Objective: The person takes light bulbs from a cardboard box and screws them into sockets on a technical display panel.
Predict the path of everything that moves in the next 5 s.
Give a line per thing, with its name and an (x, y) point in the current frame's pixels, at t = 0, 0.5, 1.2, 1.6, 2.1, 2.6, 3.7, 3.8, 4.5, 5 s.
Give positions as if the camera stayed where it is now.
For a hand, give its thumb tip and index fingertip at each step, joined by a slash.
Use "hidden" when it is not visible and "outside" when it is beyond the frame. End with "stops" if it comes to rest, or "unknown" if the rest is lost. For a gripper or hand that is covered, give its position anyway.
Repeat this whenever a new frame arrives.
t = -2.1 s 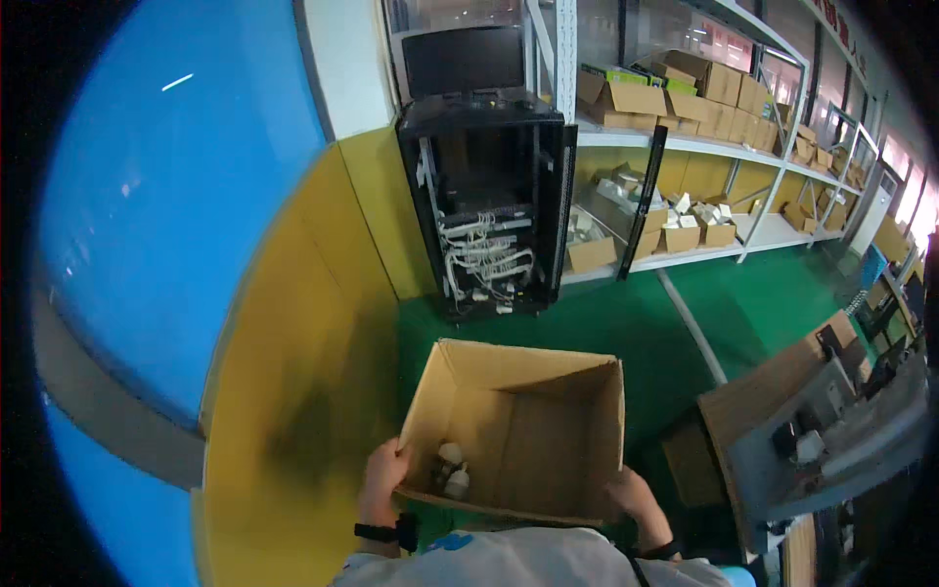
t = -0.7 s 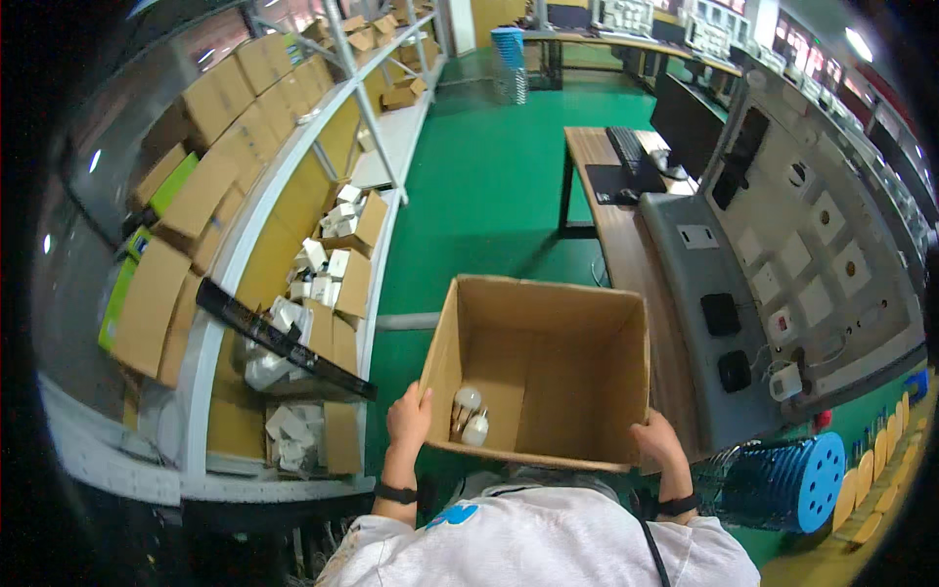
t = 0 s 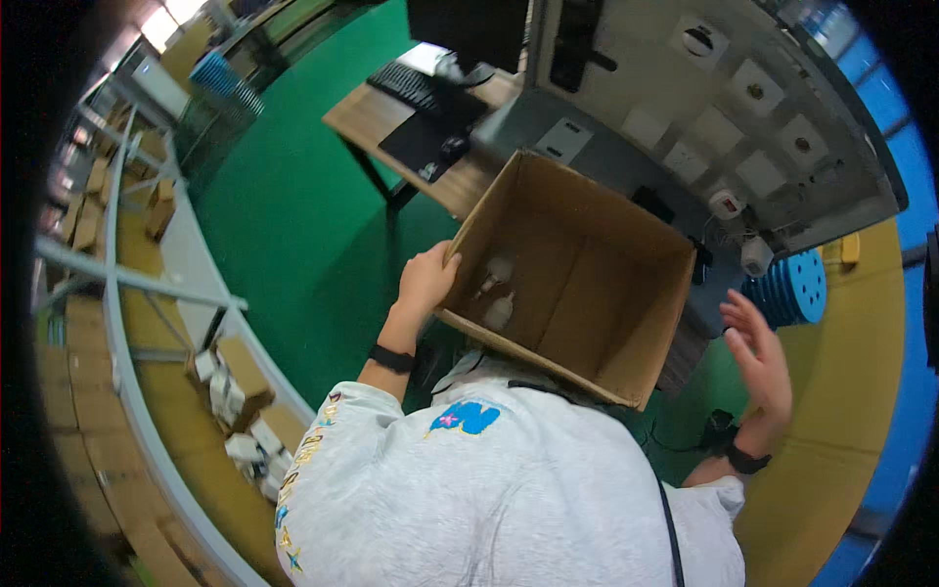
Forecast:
open cardboard box: (569, 279) (569, 247) (583, 259) stops
white light bulb: (496, 273) (496, 273) (793, 182) (808, 166) (799, 167) (794, 164) (800, 165) (799, 163) (801, 157) (807, 157)
left hand: (458, 254)/(453, 245) (472, 221)/(471, 213) stops
right hand: (732, 332)/(734, 294) (500, 253)/(497, 235) (779, 173)/(798, 197) (792, 152)/(815, 188) (803, 176)/(781, 159) (808, 164)/(783, 161) (807, 185)/(783, 169) (808, 186)/(785, 171) (811, 185)/(787, 173) (806, 170)/(799, 182)

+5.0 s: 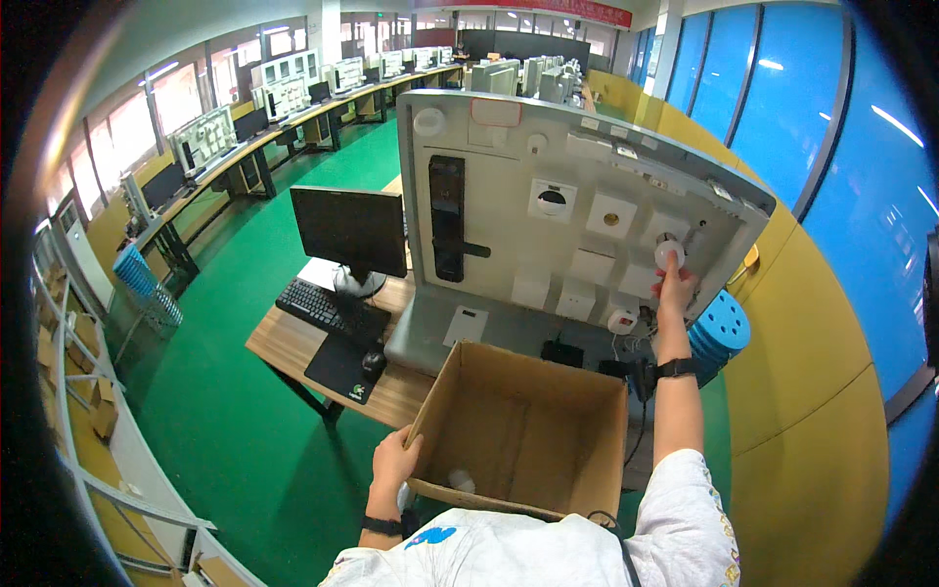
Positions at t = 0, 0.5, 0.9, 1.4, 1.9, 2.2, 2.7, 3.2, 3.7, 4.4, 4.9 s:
white light bulb: (462, 481) (462, 481) (462, 481) (462, 481) (462, 481) (462, 481) (509, 377) (624, 233) (605, 232) (613, 232) (619, 231)
right hand: (674, 253)/(673, 264) (674, 252)/(678, 261) (672, 251)/(682, 259) (678, 252)/(659, 259) (475, 454)/(467, 443) (463, 481)/(451, 472) (509, 394)/(501, 357) (613, 241)/(638, 226) (615, 220)/(602, 226) (632, 223)/(613, 227) (636, 229)/(615, 229)

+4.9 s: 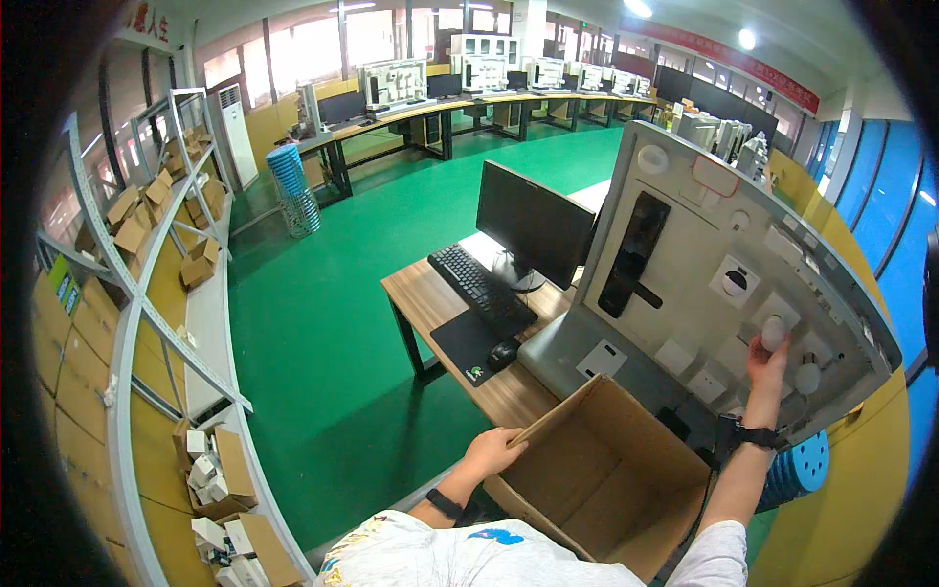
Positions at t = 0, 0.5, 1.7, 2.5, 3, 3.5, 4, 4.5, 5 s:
open cardboard box: (602, 477) (595, 475) (596, 473) (594, 471) (602, 476) (603, 482) (602, 482) (601, 480) (583, 495)
left hand: (525, 444)/(523, 436) (522, 445)/(521, 435) (522, 445)/(520, 434) (520, 446)/(519, 434) (516, 444)/(515, 432) (513, 444)/(511, 432) (514, 444)/(511, 431) (518, 444)/(514, 433) (495, 475)/(485, 462)
right hand: (784, 337)/(767, 329) (783, 336)/(757, 329) (784, 335)/(760, 328) (775, 341)/(761, 325) (783, 329)/(756, 325) (802, 356)/(821, 361) (794, 363)/(818, 379) (798, 446)/(808, 441) (645, 570)/(645, 556)

